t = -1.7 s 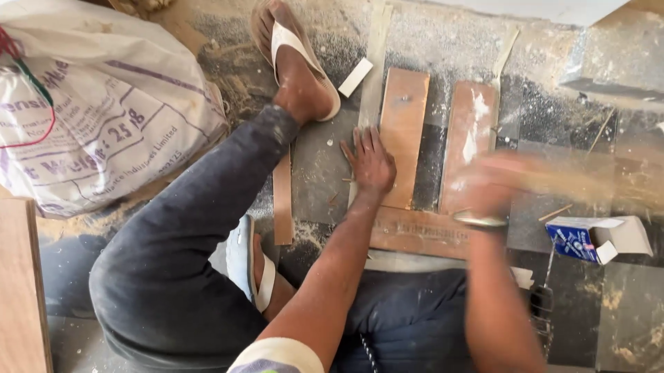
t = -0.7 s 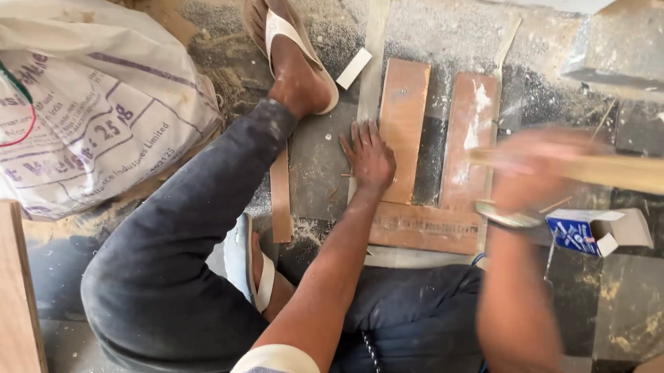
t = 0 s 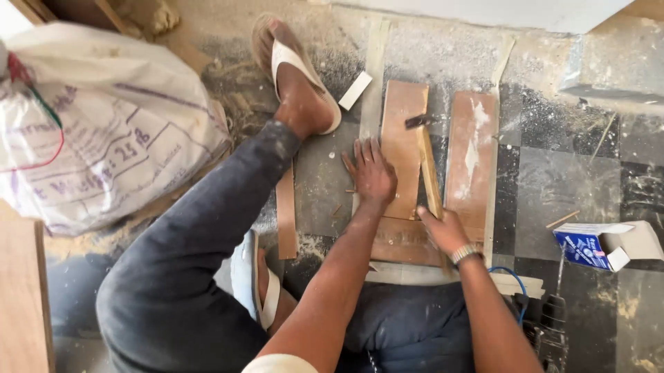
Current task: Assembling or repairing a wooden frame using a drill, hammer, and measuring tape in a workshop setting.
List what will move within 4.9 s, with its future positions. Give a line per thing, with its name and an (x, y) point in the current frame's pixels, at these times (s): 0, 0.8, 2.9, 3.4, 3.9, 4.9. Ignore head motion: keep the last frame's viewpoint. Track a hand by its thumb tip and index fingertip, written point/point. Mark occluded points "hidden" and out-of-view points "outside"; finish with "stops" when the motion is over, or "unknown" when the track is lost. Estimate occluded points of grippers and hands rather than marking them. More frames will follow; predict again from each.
wooden-handled hammer: (431, 186) (499, 183) (368, 242) (385, 252) (428, 240) (438, 234)
left hand: (383, 152)/(369, 132) (388, 221)/(366, 189) (336, 72)/(331, 76) unknown
right hand: (423, 200)/(428, 208) (486, 184)/(481, 196) (373, 275)/(375, 257) (380, 282)/(385, 261) (423, 274)/(419, 255) (449, 247)/(456, 261)

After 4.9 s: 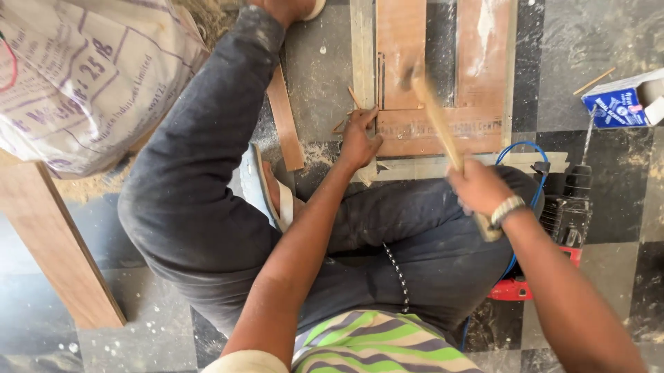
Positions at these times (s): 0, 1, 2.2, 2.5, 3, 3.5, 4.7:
wooden-handled hammer: (448, 145) (338, 238) (428, 189) (495, 193) (558, 203) (595, 272) (415, 147)
left hand: (383, 137)/(377, 108) (274, 100)/(280, 100) (198, 68)/(212, 48) (355, 104)/(345, 88) (426, 160)/(416, 121) (409, 172)/(398, 134) (266, 57)/(269, 61)
right hand: (461, 157)/(468, 170) (359, 284)/(370, 254) (415, 215)/(423, 185) (481, 215)/(494, 188) (536, 224)/(550, 200) (572, 278)/(600, 270) (438, 168)/(451, 151)

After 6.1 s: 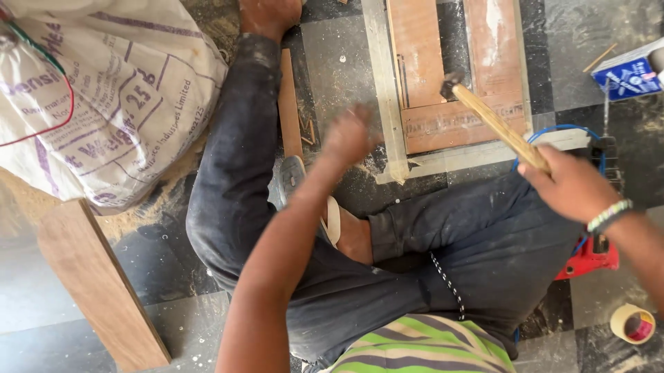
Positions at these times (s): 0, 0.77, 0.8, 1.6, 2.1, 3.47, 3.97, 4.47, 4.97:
wooden-handled hammer: (503, 131) (611, 176) (618, 185) hidden hidden hidden hidden (545, 344) (545, 344)
red and black power drill: (597, 238) (597, 238) (597, 238) (597, 238) (597, 238) (597, 238) (597, 238) (549, 224) (554, 261)
left hand: (379, 129)/(360, 98) (436, 196)/(409, 145) (440, 200)/(411, 150) (439, 285)/(420, 250) (360, 310)/(356, 274) unknown
right hand: (521, 171)/(535, 172) (573, 186)/(562, 179) (577, 189)/(566, 182) (510, 296)/(515, 281) (494, 296)/(500, 279) (424, 208)/(424, 186) (426, 255)/(430, 229) (542, 249)/(584, 214) (546, 284)/(587, 260)

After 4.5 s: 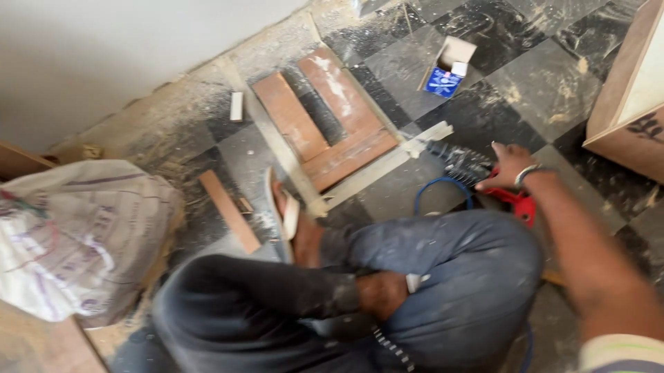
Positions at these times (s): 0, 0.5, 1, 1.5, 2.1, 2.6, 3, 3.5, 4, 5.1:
red and black power drill: (486, 178) (517, 211) (542, 231) (574, 232) stops
blue and white screw box: (448, 70) (448, 70) (448, 70) (448, 70) (448, 70) (460, 73) (485, 82) (504, 80) stops
thin wooden stick: (424, 79) (424, 79) (424, 79) (424, 79) (424, 79) (424, 79) (424, 79) (424, 79) hidden (438, 155)
left hand: (166, 334)/(157, 321) (223, 179)/(211, 170) (310, 192)/(303, 169) (346, 220)/(342, 191) (348, 210)/(342, 185) (347, 214)/(336, 198) (345, 212)/(338, 194) (347, 212)/(339, 196) (339, 222)/(334, 203) (335, 187)/(321, 181)
right hand: (481, 193)/(492, 153) (515, 223)/(531, 187) (522, 248)/(558, 218) (514, 280)/(530, 265) (487, 161)/(494, 158) (462, 94)/(473, 82) (489, 96)/(495, 92) (408, 112)/(414, 93) (428, 153)/(438, 151) (434, 162)/(435, 159)

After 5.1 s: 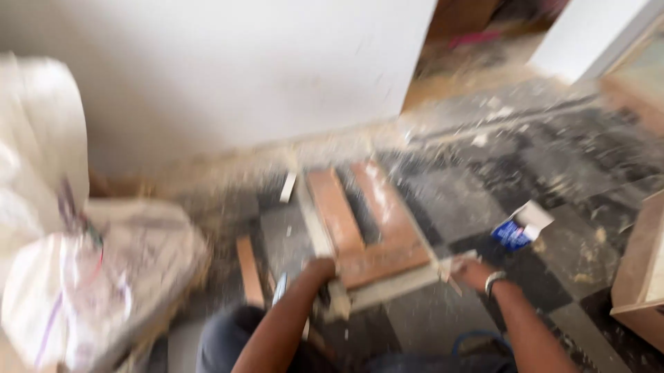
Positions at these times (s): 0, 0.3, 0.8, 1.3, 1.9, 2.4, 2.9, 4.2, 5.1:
left hand: (343, 287)/(330, 277) (359, 281)/(343, 271) (365, 278)/(343, 274) (361, 272)/(341, 266) (354, 268)/(342, 259) (350, 270)/(344, 266) (342, 268)/(342, 265) stops
right hand: (447, 283)/(449, 279) (424, 274)/(438, 253) (427, 273)/(441, 251) (428, 277)/(442, 251) stops

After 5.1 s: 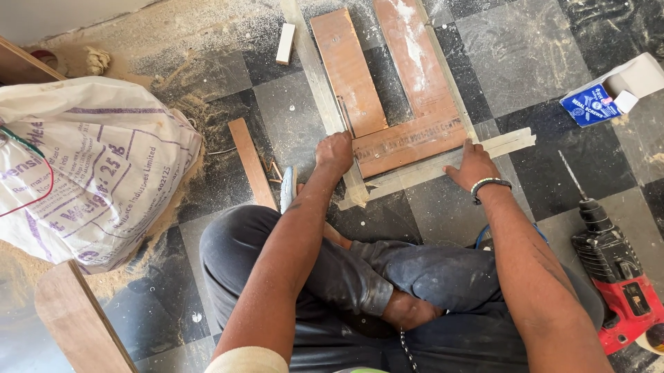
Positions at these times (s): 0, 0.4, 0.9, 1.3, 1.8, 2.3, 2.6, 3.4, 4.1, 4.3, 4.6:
left hand: (342, 152)/(342, 143) (342, 152)/(343, 143) (342, 150)/(343, 146) (353, 154)/(344, 148) (365, 158)/(345, 148) (360, 151)/(343, 148) (355, 143)/(347, 142) (354, 142)/(347, 144) (358, 141)/(346, 139) stops
right hand: (446, 171)/(472, 140) (445, 171)/(471, 140) (445, 171)/(471, 140) (444, 170)/(464, 137) (441, 171)/(456, 136) stops

